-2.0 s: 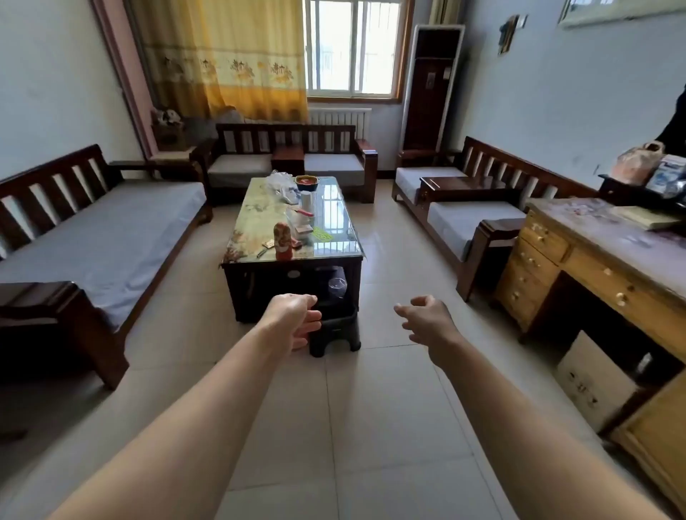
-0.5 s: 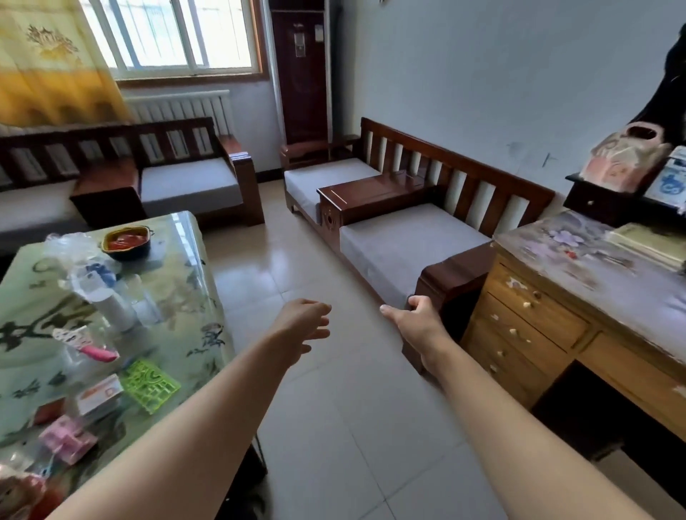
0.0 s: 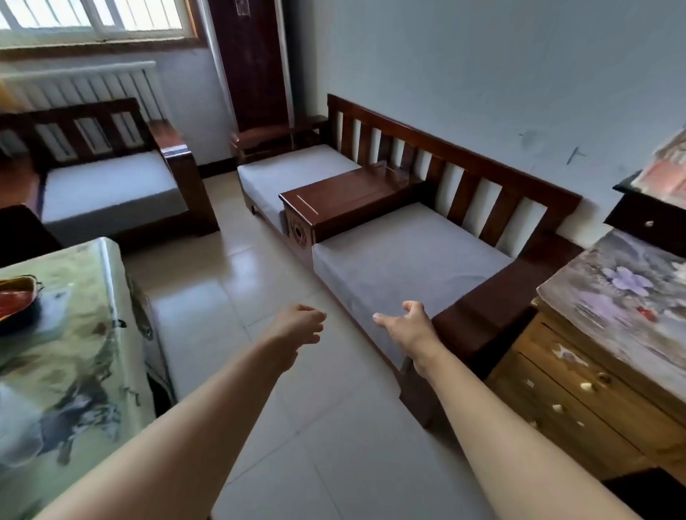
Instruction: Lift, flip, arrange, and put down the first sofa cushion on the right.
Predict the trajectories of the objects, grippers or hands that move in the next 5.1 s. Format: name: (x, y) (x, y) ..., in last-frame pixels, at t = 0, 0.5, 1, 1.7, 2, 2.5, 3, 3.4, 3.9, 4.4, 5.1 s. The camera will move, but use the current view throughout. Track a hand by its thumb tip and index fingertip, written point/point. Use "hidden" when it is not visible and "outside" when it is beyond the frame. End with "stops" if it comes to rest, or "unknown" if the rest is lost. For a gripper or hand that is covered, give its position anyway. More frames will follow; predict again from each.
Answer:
gray sofa seat cushion: (407, 263) (407, 263) (407, 263) (407, 263) (404, 265) (407, 272) (404, 280) (397, 296) (384, 294) stops
left hand: (323, 313)/(325, 314) (325, 240)/(326, 235) (345, 261)/(349, 250) (340, 283)/(360, 272) (340, 277)/(346, 278) (338, 276)/(342, 280) (322, 283)/(325, 288) (303, 293)/(308, 299) (316, 280)/(331, 274) (361, 228)/(372, 218) (390, 230)/(392, 222)
right hand: (373, 310)/(402, 300) (359, 263)/(374, 248) (357, 273)/(379, 264) (362, 309)/(375, 290) (365, 294)/(364, 295) (357, 309)/(354, 299) (336, 320)/(333, 308) (316, 331)/(315, 319) (325, 291)/(342, 282) (362, 233)/(379, 223) (388, 234)/(399, 228)

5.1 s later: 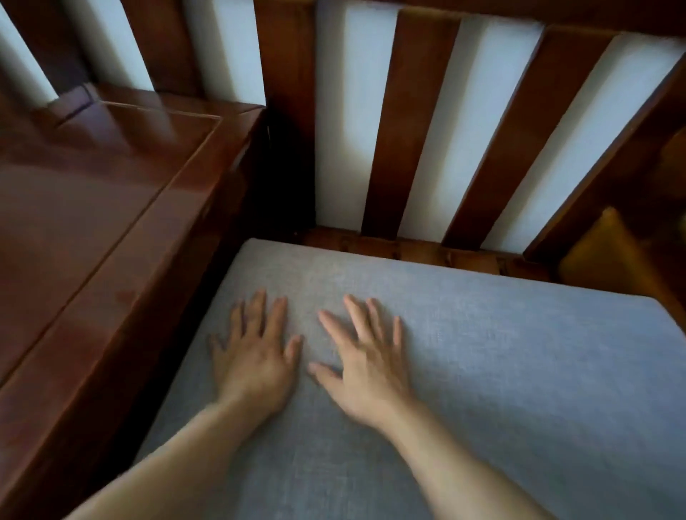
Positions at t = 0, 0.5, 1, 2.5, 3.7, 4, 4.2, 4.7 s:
left hand: (292, 325)/(274, 286) (545, 363)/(522, 315) outside/(575, 457) outside outside outside unknown
right hand: (309, 354)/(320, 301) (583, 370)/(583, 330) outside outside outside outside outside outside

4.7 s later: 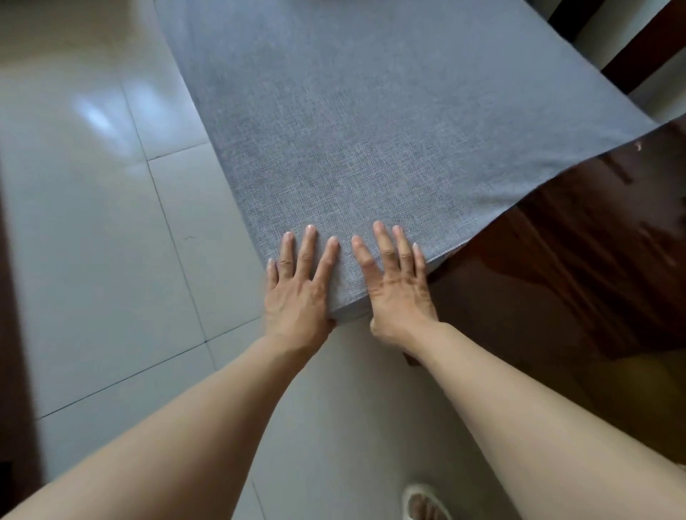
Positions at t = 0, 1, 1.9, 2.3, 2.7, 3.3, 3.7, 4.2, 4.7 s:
gray sofa seat cushion: (397, 107) (397, 107) (344, 101) (355, 80) (391, 53) (452, 12) outside outside outside
left hand: (341, 308)/(330, 228) (332, 318)/(355, 295) (320, 310)/(362, 289) (326, 294)/(364, 258) (340, 280)/(374, 224) (380, 221)/(400, 116) (346, 173)/outside unknown
right hand: (376, 301)/(356, 228) (382, 298)/(386, 285) (386, 285)/(382, 280) (382, 259)/(387, 247) (390, 239)/(403, 205) (408, 180)/(439, 90) (440, 143)/(458, 19) outside unknown

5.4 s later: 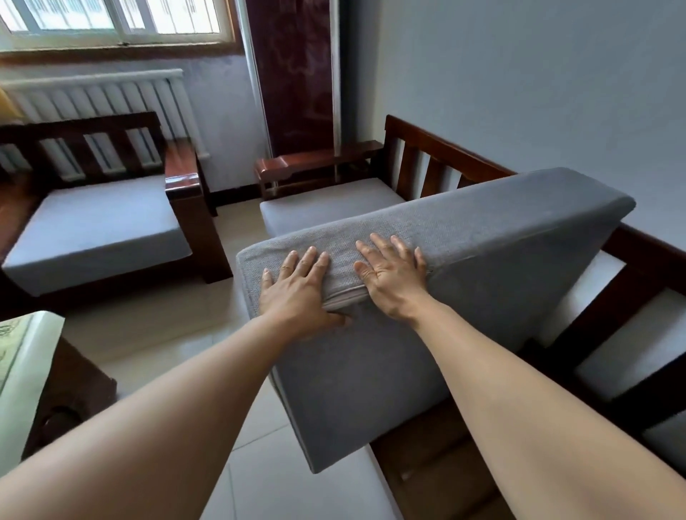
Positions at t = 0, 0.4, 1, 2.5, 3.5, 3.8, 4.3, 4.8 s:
gray sofa seat cushion: (423, 306) (396, 291) (366, 267) (430, 236) (410, 241) (399, 215) (382, 210) (387, 237)
left hand: (353, 317)/(325, 246) (339, 275)/(346, 246) (331, 264)/(351, 242) (428, 218)/(439, 202) (409, 221)/(417, 201) (397, 199)/(403, 186) (377, 197)/(382, 192) (375, 213)/(377, 212)
right hand: (355, 259)/(355, 239) (366, 260)/(378, 238) (347, 265)/(380, 249) (430, 231)/(504, 259) (398, 243)/(446, 264) (387, 209)/(437, 219) (365, 201)/(416, 208) (363, 221)/(401, 211)

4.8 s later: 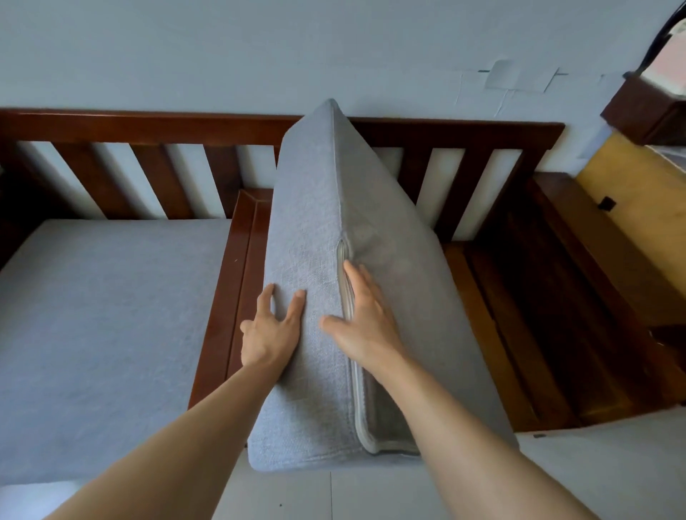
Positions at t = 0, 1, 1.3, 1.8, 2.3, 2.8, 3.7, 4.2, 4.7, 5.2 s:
gray sofa seat cushion: (364, 300) (364, 298) (355, 284) (337, 286) (329, 289) stops
left hand: (302, 288)/(272, 281) (421, 410)/(397, 329) (411, 434)/(433, 362) (428, 409)/(441, 350) (462, 398)/(441, 350) (437, 301)/(429, 269) (391, 122)/(394, 92) (408, 190)/(401, 170) (465, 227)/(467, 204) (442, 243)/(429, 224)
right hand: (322, 316)/(347, 257) (429, 395)/(405, 342) (449, 448)/(448, 370) (444, 411)/(452, 352) (465, 421)/(455, 363) (434, 315)/(438, 283) (419, 124)/(426, 112) (408, 195)/(410, 185) (478, 227)/(484, 218) (445, 252)/(444, 240)

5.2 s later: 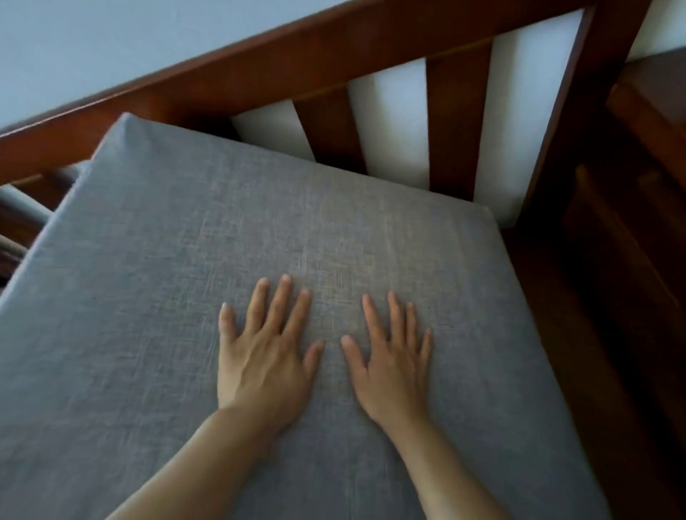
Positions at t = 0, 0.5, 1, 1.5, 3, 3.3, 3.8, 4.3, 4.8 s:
gray sofa seat cushion: (289, 370) (289, 370) (289, 370) (289, 370) (289, 370) (289, 370) (327, 405) (327, 410) (338, 366)
left hand: (324, 322)/(306, 270) (136, 373)/(75, 283) outside/(11, 499) outside unknown
right hand: (347, 334)/(368, 289) (228, 320)/(273, 259) outside/(179, 438) outside unknown

